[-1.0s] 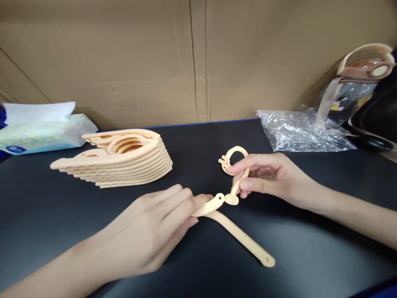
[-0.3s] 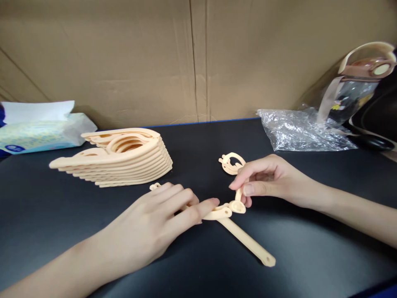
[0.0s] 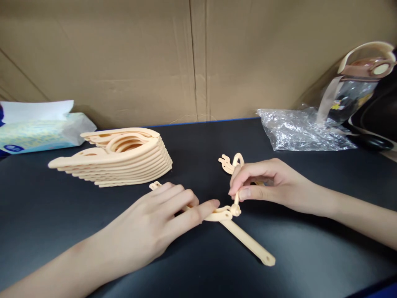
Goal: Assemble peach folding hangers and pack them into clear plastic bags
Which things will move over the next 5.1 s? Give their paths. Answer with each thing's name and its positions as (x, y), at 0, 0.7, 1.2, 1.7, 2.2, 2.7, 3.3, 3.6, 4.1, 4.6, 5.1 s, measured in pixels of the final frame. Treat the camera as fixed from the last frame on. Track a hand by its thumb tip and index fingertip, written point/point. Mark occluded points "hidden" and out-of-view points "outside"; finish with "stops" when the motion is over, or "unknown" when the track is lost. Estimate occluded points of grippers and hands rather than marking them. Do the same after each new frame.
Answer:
peach hanger hook: (239, 166) (245, 160) (247, 159) (246, 160) (244, 160) (246, 162) (238, 174) (212, 156) (195, 175) (195, 172) (204, 170)
peach hanger arm: (208, 217) (205, 210) (207, 207) (208, 206) (207, 207) (208, 207) (200, 223) (193, 206) (172, 238) (167, 233) (166, 236)
peach hanger arm: (240, 234) (240, 234) (240, 234) (240, 234) (240, 234) (240, 234) (240, 234) (234, 238) (228, 218) (220, 209) (236, 216)
left hand: (189, 212)/(214, 205) (185, 208)/(211, 200) (184, 207)/(212, 195) (185, 210)/(210, 194) (186, 209)/(212, 194) (187, 208)/(212, 194) (201, 220)/(213, 220) (205, 210)/(211, 196) (211, 225)/(193, 224) (209, 204)/(199, 212) (203, 201)/(204, 211)
right hand: (232, 198)/(233, 200) (230, 189)/(235, 198) (231, 186)/(233, 195) (230, 186)/(231, 195) (229, 185)/(231, 196) (229, 187)/(231, 198) (228, 227)/(205, 200) (231, 237)/(209, 229) (233, 222)/(227, 220) (246, 204)/(214, 207) (247, 202)/(227, 214)

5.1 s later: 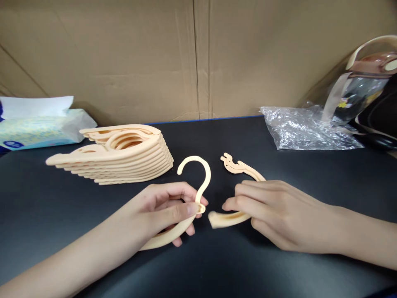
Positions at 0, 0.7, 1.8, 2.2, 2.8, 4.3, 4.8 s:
peach hanger hook: (206, 169) (208, 177) (218, 187) (218, 187) (219, 185) (214, 185) (213, 185)
peach hanger arm: (166, 238) (165, 244) (164, 255) (169, 253) (182, 245) (179, 252) (178, 252)
peach hanger arm: (239, 217) (229, 220) (224, 224) (223, 229) (224, 231) (232, 233) (228, 230)
left hand: (205, 202)/(206, 212) (211, 212)/(207, 222) (212, 228)/(211, 230) (213, 230)/(205, 237) (217, 226)/(200, 241) (219, 239)/(204, 244) (219, 234)/(200, 242)
right hand: (251, 203)/(230, 215) (228, 229)/(227, 218) (226, 225)/(233, 222) (230, 229)/(232, 227) (225, 233)/(241, 237) (226, 239)/(236, 233) (227, 237)/(232, 226)

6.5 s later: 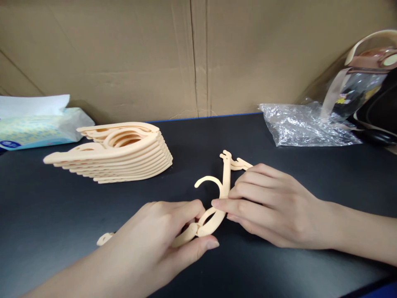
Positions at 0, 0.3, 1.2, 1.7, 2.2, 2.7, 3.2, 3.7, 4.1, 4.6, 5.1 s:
peach hanger hook: (218, 184) (214, 181) (219, 195) (225, 201) (225, 203) (225, 203) (227, 201) (232, 211) (226, 202) (223, 191) (228, 181)
peach hanger arm: (179, 240) (181, 242) (217, 260) (234, 234) (234, 228) (237, 227) (239, 225) (232, 226) (229, 226) (227, 218) (227, 209)
peach hanger arm: (224, 197) (222, 197) (235, 198) (224, 188) (228, 190) (235, 188) (236, 187) (235, 187) (230, 189) (227, 176) (232, 171)
peach notched hanger end piece: (243, 163) (243, 163) (243, 163) (243, 163) (243, 163) (244, 164) (247, 160) (234, 200) (190, 214) (181, 170) (186, 180)
left hand: (213, 232)/(187, 245) (215, 235)/(190, 247) (224, 270)/(201, 245) (208, 240)/(207, 235) (202, 229)/(204, 231) (202, 227)/(207, 224) (204, 227)/(205, 225) (213, 249)/(232, 193) (196, 212)/(204, 175) (168, 194)/(192, 197) (193, 211)/(195, 222)
right hand: (230, 209)/(216, 205) (231, 211)/(213, 200) (225, 208)/(229, 206) (237, 184)/(232, 193) (233, 186)/(230, 190) (242, 169)/(241, 160) (243, 161)/(252, 164) (228, 219)/(248, 220) (231, 230)/(241, 226) (237, 211)/(241, 222) (237, 205)/(236, 214)

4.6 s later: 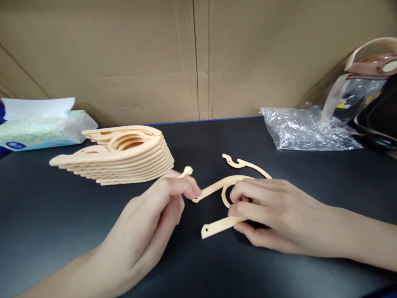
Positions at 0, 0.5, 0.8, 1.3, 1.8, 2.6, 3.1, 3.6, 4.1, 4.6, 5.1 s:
peach hanger hook: (225, 195) (229, 185) (228, 186) (224, 174) (231, 175) (233, 176) (231, 180) (229, 184) (227, 185) (226, 187) (226, 183)
peach hanger arm: (228, 223) (228, 214) (227, 214) (229, 215) (231, 214) (228, 218) (227, 222) (227, 224) (229, 225) (230, 228) (229, 224)
peach hanger arm: (228, 180) (233, 175) (231, 175) (232, 164) (239, 163) (239, 163) (239, 167) (238, 172) (235, 175) (234, 177) (234, 172)
peach notched hanger end piece: (184, 175) (189, 185) (192, 191) (197, 201) (190, 219) (192, 226) (197, 228) (201, 226) (199, 230) (197, 234) (195, 239)
left hand: (171, 198)/(194, 202) (195, 215)/(196, 226) (199, 219)/(198, 228) (195, 211)/(214, 191) (193, 217)/(188, 238) (207, 230)/(189, 236) (209, 233)/(186, 246) (210, 229)/(185, 244) (209, 232)/(182, 243) (209, 234)/(186, 247) (203, 233)/(188, 246)
right hand: (238, 216)/(242, 227) (238, 209)/(237, 219) (238, 210)/(237, 218) (239, 211)/(238, 220) (243, 208)/(247, 224) (237, 216)/(247, 223) (235, 218)/(249, 229) (234, 226)/(247, 233) (231, 228)/(245, 234) (230, 229)/(243, 233) (231, 225)/(242, 229)

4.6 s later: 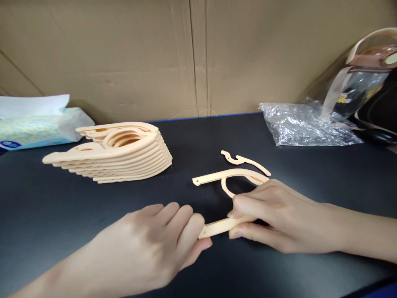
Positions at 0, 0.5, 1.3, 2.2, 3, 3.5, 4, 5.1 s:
peach hanger hook: (224, 183) (224, 179) (219, 185) (226, 160) (228, 154) (227, 155) (226, 156) (219, 177)
peach hanger arm: (228, 223) (227, 220) (232, 219) (239, 212) (222, 225) (218, 228) (224, 221) (226, 216)
peach hanger arm: (233, 172) (233, 167) (222, 174) (235, 154) (238, 152) (237, 154) (236, 155) (229, 170)
peach notched hanger end piece: (195, 230) (193, 235) (190, 239) (207, 187) (206, 204) (211, 198) (216, 209) (205, 193)
left hand: (207, 230)/(184, 244) (201, 229)/(185, 242) (199, 229)/(183, 246) (179, 212)/(213, 220) (189, 243)/(199, 244) (195, 234)/(205, 246) (191, 229)/(206, 239) (190, 209)/(205, 222)
right hand: (229, 225)/(242, 228) (230, 221)/(241, 225) (235, 185)/(228, 184) (237, 167)/(231, 163) (236, 168)/(236, 166) (236, 170)/(236, 169) (235, 173)/(235, 172) (236, 182)/(232, 187)

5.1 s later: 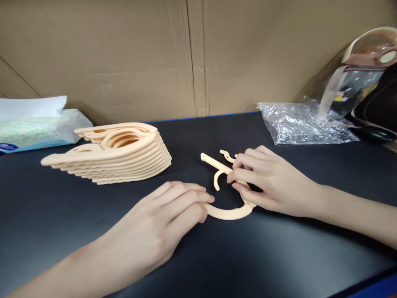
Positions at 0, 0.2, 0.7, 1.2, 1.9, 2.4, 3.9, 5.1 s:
peach hanger hook: (217, 176) (216, 179) (215, 182) (211, 184) (204, 199) (198, 208) hidden (192, 195)
peach hanger arm: (225, 214) (222, 213) (222, 209) (212, 214) (183, 234) (190, 178) (193, 172) (193, 172)
peach hanger arm: (227, 170) (226, 173) (224, 175) (223, 183) (216, 221) (204, 228) (199, 215) (202, 216)
peach notched hanger end piece: (204, 193) (202, 190) (205, 184) (201, 183) (197, 188) (199, 180) hidden (202, 173)
peach notched hanger end piece: (231, 158) (231, 158) (231, 158) (231, 158) (231, 158) (231, 158) (243, 186) (239, 199)
left hand: (189, 209)/(204, 221) (190, 198)/(195, 205) (200, 207)/(214, 197) (201, 212)/(210, 201) (191, 200)/(192, 211) (178, 192)/(193, 203) (198, 213)/(199, 225) (201, 216)/(202, 220)
right hand: (234, 181)/(231, 186) (232, 186)/(229, 189) (230, 191)/(225, 189) (228, 199)/(221, 191) (228, 202)/(209, 194) (231, 218)/(234, 210) (242, 189)/(251, 197) (228, 210)/(238, 206)

